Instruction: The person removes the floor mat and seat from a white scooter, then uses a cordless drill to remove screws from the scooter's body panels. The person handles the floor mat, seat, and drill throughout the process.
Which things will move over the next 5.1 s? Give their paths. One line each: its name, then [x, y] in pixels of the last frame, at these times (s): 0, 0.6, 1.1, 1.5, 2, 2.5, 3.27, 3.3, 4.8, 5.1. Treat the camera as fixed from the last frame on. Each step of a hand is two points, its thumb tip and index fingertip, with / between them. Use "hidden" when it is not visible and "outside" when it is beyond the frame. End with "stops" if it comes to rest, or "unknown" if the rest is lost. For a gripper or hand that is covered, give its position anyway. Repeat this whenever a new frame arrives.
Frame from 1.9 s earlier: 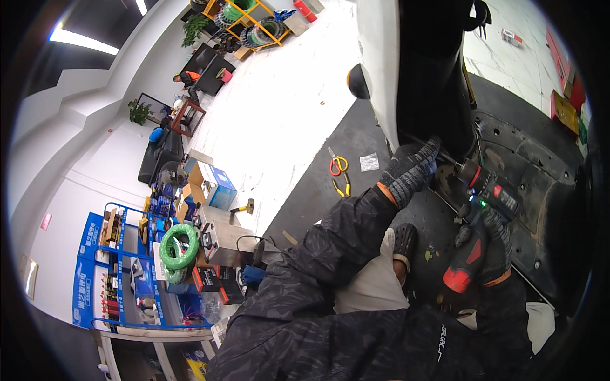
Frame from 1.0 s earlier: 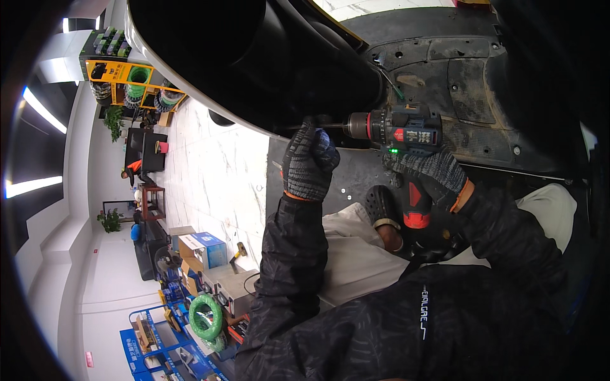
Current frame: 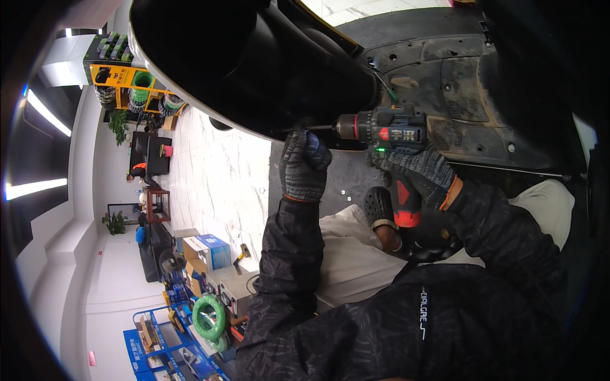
red and black cordless drill: [393, 136] [378, 148] [367, 133] [406, 136] [404, 136] [400, 124] [364, 128] [361, 129] [372, 121] [370, 118]
left hand: [299, 134]/[304, 150] [308, 151]/[311, 137] [296, 129]/[308, 139] [311, 130]/[321, 119] [303, 132]/[316, 122] [300, 129]/[314, 120] [292, 128]/[297, 116] [288, 128]/[292, 116] [312, 100]/[330, 93] [314, 102]/[331, 95]
right hand: [379, 156]/[376, 149] [369, 162]/[364, 150] [366, 157]/[363, 146] [396, 172]/[384, 154] [390, 161]/[388, 140] [390, 151]/[386, 124] [379, 151]/[377, 131] [380, 149]/[378, 130] [392, 146]/[389, 127] [392, 148]/[389, 128]

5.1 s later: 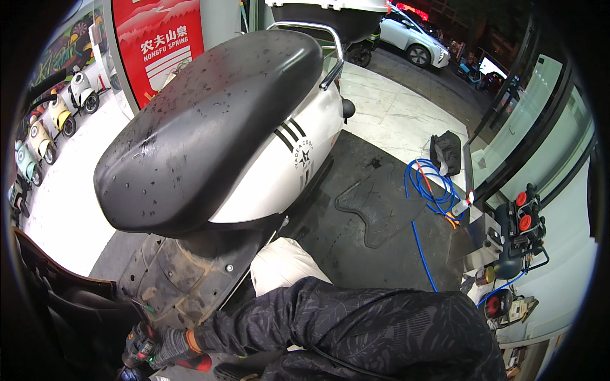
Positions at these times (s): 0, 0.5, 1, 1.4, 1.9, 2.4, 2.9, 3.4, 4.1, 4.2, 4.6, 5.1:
red and black cordless drill: [142, 347] [159, 333] [163, 324] [200, 288] [208, 269] [207, 318] [199, 336] [199, 337] [190, 333] stops
left hand: [112, 357]/[116, 346] [114, 375]/[113, 361] [110, 370]/[113, 350] [131, 332]/[142, 331] [163, 297]/[159, 290] [172, 347]/[177, 343] [170, 359]/[166, 356] [169, 359]/[167, 356] [166, 356]/[166, 355] [167, 356]/[167, 355] [167, 356]/[167, 354] [148, 363]/[155, 353]
right hand: [167, 353]/[157, 343] [171, 352]/[159, 343] [171, 343]/[164, 338] [202, 308]/[192, 295] [205, 284]/[202, 269] [211, 334]/[209, 330] [200, 345]/[201, 348] [202, 347]/[203, 349] [190, 339]/[192, 346] stops

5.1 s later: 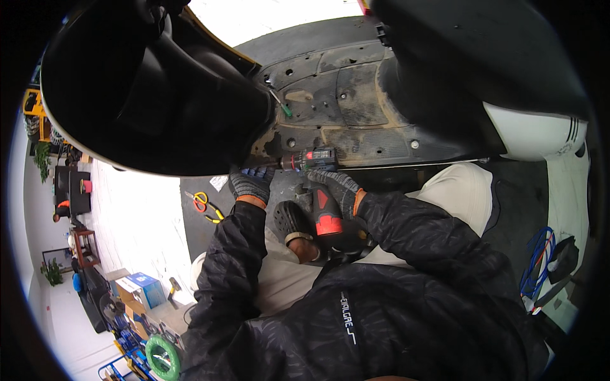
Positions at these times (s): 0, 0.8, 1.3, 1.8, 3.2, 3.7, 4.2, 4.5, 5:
red and black cordless drill: [317, 165] [373, 145] [422, 149] [376, 153] outside outside outside outside outside
left hand: [231, 159]/[246, 152] [278, 100]/[285, 101] [139, 75]/[153, 59] unknown
right hand: [310, 174]/[306, 180] [359, 165]/[370, 148] [400, 174]/[395, 155] [367, 179]/[356, 171] outside outside outside outside outside

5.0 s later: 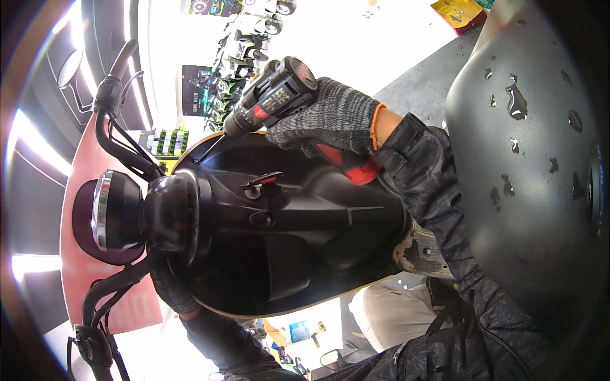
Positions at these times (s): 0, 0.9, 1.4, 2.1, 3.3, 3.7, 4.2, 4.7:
red and black cordless drill: [276, 100] [264, 91] [221, 91] [248, 88] [490, 282] [504, 272] [468, 280] [430, 143]
left hand: [163, 257]/[153, 241] [159, 255]/[155, 238] [162, 253]/[155, 237] [162, 252]/[158, 235] [399, 227]/[404, 219] [402, 213]/[400, 201] [422, 267]/[431, 252] [318, 293]/[287, 303]
right hand: [275, 137]/[278, 135] [268, 132]/[267, 117] [216, 132]/[218, 126] [236, 130]/[240, 126] [475, 305]/[477, 273] [492, 293]/[492, 263] [463, 297]/[456, 295] [416, 175]/[432, 171]

